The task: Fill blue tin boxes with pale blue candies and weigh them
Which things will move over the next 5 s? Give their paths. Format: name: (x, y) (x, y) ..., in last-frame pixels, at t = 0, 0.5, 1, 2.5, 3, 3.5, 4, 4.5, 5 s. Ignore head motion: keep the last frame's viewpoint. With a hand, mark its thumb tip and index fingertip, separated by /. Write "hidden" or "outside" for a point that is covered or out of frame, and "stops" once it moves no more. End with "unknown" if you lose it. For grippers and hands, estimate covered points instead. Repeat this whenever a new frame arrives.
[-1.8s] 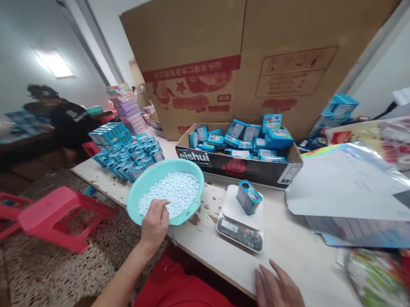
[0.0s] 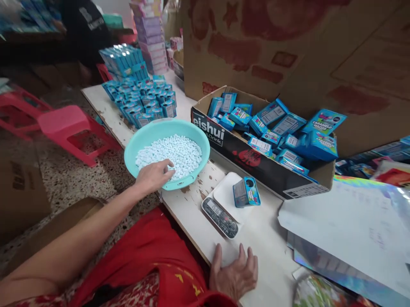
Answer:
blue candy tin: (246, 193) (246, 193) (246, 193) (184, 95) (171, 112) (166, 112) stops
blue candy tin: (318, 145) (318, 145) (318, 145) (318, 145) (318, 145) (273, 137) (247, 172) (194, 155) (183, 155)
handful of pale blue candies: hidden hidden hidden hidden hidden hidden hidden (162, 151) (167, 134)
left hand: (173, 170)/(172, 168) (174, 170)/(172, 171) (177, 182)/(174, 177) (181, 96)/(182, 79) (171, 104)/(171, 108) (167, 150)/(172, 143) (180, 171)/(177, 159) (173, 142)/(175, 143) (170, 114)/(169, 120)

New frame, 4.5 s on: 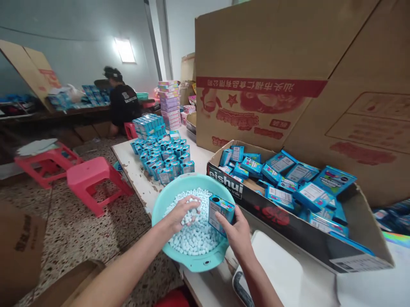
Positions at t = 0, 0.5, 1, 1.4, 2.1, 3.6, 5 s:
blue candy tin: (221, 214) (209, 214) (210, 216) (214, 215) (219, 213) (208, 214) (214, 215)
handful of pale blue candies: (190, 211) (197, 196) (200, 198) (201, 199) hidden (196, 201) (191, 199)
left hand: (201, 202)/(201, 201) (200, 178)/(197, 181) (203, 180)/(200, 180) (206, 182)/(203, 183) (206, 202)/(202, 198) (202, 179)/(197, 184) (196, 183)/(194, 190)
right hand: (217, 212)/(220, 203) (205, 217)/(206, 206) (206, 218)/(210, 208) (208, 218)/(213, 207) (219, 217)/(223, 208) (204, 217)/(208, 207) (213, 218)/(218, 208)

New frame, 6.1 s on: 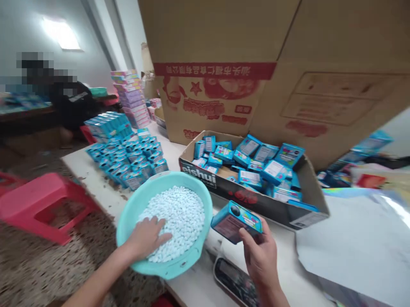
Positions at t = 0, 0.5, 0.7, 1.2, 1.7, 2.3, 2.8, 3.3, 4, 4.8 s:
blue candy tin: (236, 223) (253, 236) stops
blue candy tin: (275, 172) (275, 172) (275, 172) (326, 166) (208, 227) (180, 226) (182, 216) (176, 216) (179, 215) (188, 210)
handful of pale blue candies: hidden hidden hidden (162, 220) (159, 214) (166, 213) (147, 195) (162, 200) (165, 204) (159, 204)
left hand: (171, 230)/(169, 222) (174, 239)/(177, 220) (173, 239)/(180, 223) (173, 210)/(172, 207) (163, 199)/(163, 200) (172, 198)/(171, 201) (149, 179)/(149, 182) (165, 183)/(162, 183) (169, 184)/(169, 189) unknown
right hand: (240, 226)/(245, 213) (281, 194)/(298, 185) (267, 156)/(279, 156) (338, 152)/(315, 145) (212, 213)/(205, 193) (171, 222)/(184, 198) (177, 215)/(186, 203) (171, 220)/(177, 208) (173, 217)/(180, 205) (186, 209)/(195, 200)

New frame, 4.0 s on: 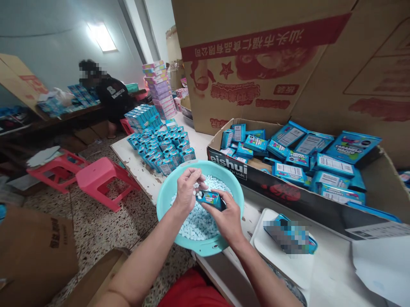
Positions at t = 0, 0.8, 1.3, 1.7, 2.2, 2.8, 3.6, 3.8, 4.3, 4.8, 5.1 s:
blue candy tin: (210, 200) (220, 197) (209, 201) (207, 206) (211, 202) (210, 202) (194, 201) stops
handful of pale blue candies: (197, 188) (191, 188) (187, 188) (195, 185) (200, 186) (199, 188) (186, 184) (218, 173) hidden hidden hidden
right hand: (204, 202)/(210, 191) (217, 196)/(225, 189) (205, 202)/(212, 194) (202, 206)/(208, 197) (204, 204)/(211, 195) (205, 205)/(211, 195) (198, 209)/(207, 196) (199, 209)/(205, 197) (206, 202)/(204, 196) stops

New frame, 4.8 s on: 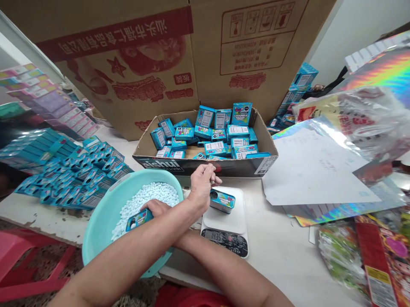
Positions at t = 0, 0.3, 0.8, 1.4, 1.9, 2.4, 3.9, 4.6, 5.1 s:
blue candy tin: (139, 220) (140, 220) (139, 221) (139, 221) (160, 197) (285, 212) (291, 244) (295, 246) (295, 244)
left hand: (216, 162)/(214, 171) (215, 162)/(213, 171) (216, 163)/(214, 171) (216, 163)/(214, 171) (127, 167)/(138, 181) (150, 213)/(151, 210) (168, 219)/(164, 222) (153, 198)/(150, 203) (162, 193)/(161, 192)
right hand: (146, 220)/(141, 215) (146, 219)/(141, 215) (144, 222)/(141, 215) (143, 221)/(140, 214) (150, 202)/(156, 191) (286, 210)/(309, 201) (290, 238)/(308, 233) (295, 239)/(311, 233) (295, 238)/(310, 232)

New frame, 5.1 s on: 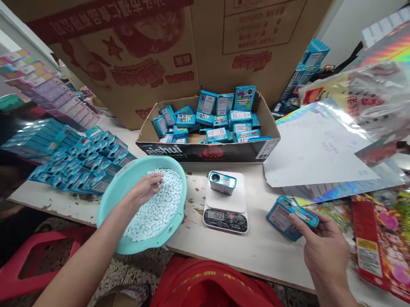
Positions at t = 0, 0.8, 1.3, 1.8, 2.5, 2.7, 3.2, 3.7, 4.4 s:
blue candy tin: (222, 182) (222, 182) (219, 182) (179, 183) (93, 187) stops
blue candy tin: (291, 218) (291, 219) (287, 216) (284, 212) (236, 186) stops
left hand: (166, 176)/(165, 175) (195, 163)/(194, 168) (208, 180)/(209, 180) unknown

